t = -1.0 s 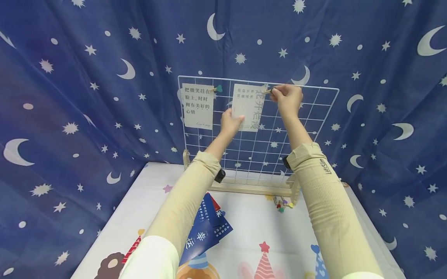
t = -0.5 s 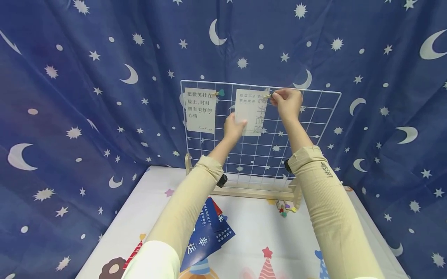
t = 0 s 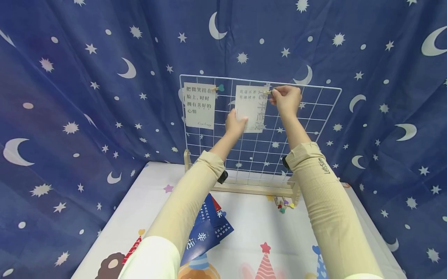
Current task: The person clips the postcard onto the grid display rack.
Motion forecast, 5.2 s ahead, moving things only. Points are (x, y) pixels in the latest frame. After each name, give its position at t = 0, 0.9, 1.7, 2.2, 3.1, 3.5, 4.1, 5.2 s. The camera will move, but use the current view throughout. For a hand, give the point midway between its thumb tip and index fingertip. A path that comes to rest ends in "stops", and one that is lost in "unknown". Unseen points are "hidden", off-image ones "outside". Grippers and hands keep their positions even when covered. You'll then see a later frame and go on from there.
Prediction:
left hand: (244, 115) (238, 116) (230, 129) (232, 137) (217, 159) (208, 175) (197, 200) (191, 235)
right hand: (273, 90) (276, 91) (280, 96) (281, 103) (282, 137) (277, 160) (286, 188) (289, 205)

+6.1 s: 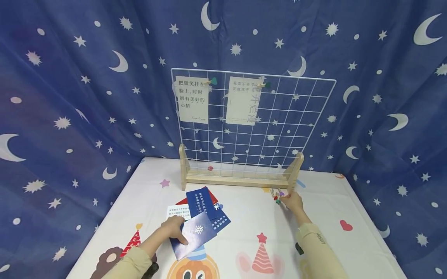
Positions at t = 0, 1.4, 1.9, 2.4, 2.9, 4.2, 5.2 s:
blue postcard with two large characters: (193, 235) (203, 200) (211, 187) (215, 178) (221, 178) (227, 166) (243, 164)
wooden clip with green heart: (278, 201) (278, 201) hidden hidden hidden (280, 193) (285, 186)
left hand: (184, 234) (195, 202) (203, 191) (209, 183) (214, 182) (222, 173) (236, 170)
right hand: (280, 199) (282, 199) (279, 199) (278, 201) (277, 202) (282, 194) (283, 186)

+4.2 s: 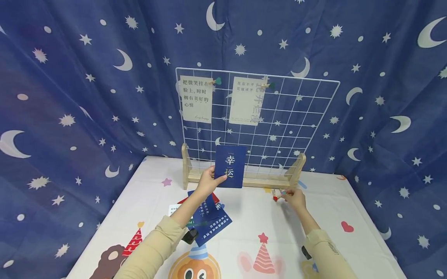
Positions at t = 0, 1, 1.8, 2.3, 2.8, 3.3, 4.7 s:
blue postcard with two large characters: (230, 166) (246, 164) (253, 148) (255, 143) (267, 135) (275, 129) (283, 119)
wooden clip with green heart: (282, 194) (287, 186) (287, 177) (285, 170) (289, 158) (293, 152) (311, 116)
left hand: (225, 173) (238, 170) (244, 154) (246, 151) (255, 143) (262, 135) (269, 124)
right hand: (284, 194) (285, 187) (285, 177) (285, 171) (291, 158) (294, 151) (314, 114)

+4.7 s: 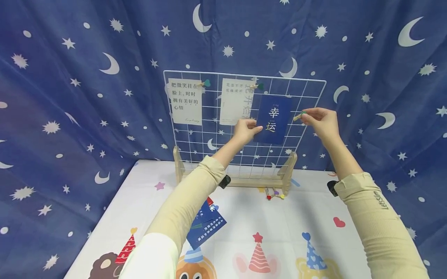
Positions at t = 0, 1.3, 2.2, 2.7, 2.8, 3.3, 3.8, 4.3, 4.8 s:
blue postcard with two large characters: (272, 119) (279, 112) (287, 108) stops
wooden clip with green heart: (300, 115) (309, 93) (313, 88) (307, 90) stops
left hand: (259, 125) (267, 118) (274, 113) (271, 112) (271, 112) (271, 114) (266, 121) (264, 130) (256, 136)
right hand: (303, 113) (313, 91) (318, 84) (310, 87) (311, 88) (309, 90) (313, 90) (319, 91) (311, 104)

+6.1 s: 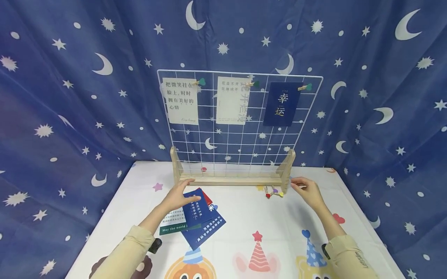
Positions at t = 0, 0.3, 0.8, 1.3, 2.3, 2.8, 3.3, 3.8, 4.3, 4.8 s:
blue postcard with two lines of white text: (197, 208) (197, 208) (197, 208) (197, 208) (191, 208) (190, 207) (190, 207) (192, 205) (188, 205) (186, 198)
left hand: (197, 188) (192, 195) (189, 201) (194, 198) (194, 202) (193, 201) (189, 197) (186, 195) (183, 199) (180, 195)
right hand: (290, 182) (290, 189) (287, 192) (284, 192) (282, 189) (284, 189) (282, 191) stops

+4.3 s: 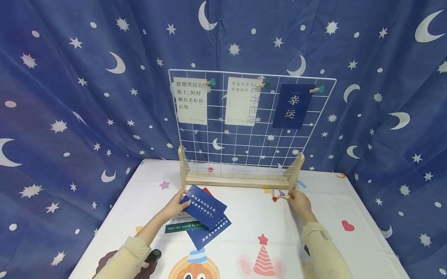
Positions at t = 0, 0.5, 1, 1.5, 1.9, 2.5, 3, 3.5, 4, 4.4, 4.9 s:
blue postcard with two lines of white text: (203, 206) (202, 200) (204, 195) (206, 191) (208, 188) (209, 179) (207, 174) (203, 162) (201, 152) (200, 151) (200, 146)
wooden clip with yellow heart: (286, 197) (286, 198) (286, 197) (286, 199) (287, 200) (288, 200) (283, 193) (270, 184) (252, 174) (244, 166) (238, 157)
left hand: (189, 198) (187, 194) (189, 190) (191, 186) (193, 183) (193, 177) (192, 172) (187, 162) (185, 152) (184, 151) (184, 145)
right hand: (289, 197) (288, 197) (288, 199) (289, 201) (290, 202) (292, 201) (285, 194) (270, 184) (250, 174) (244, 166) (240, 156)

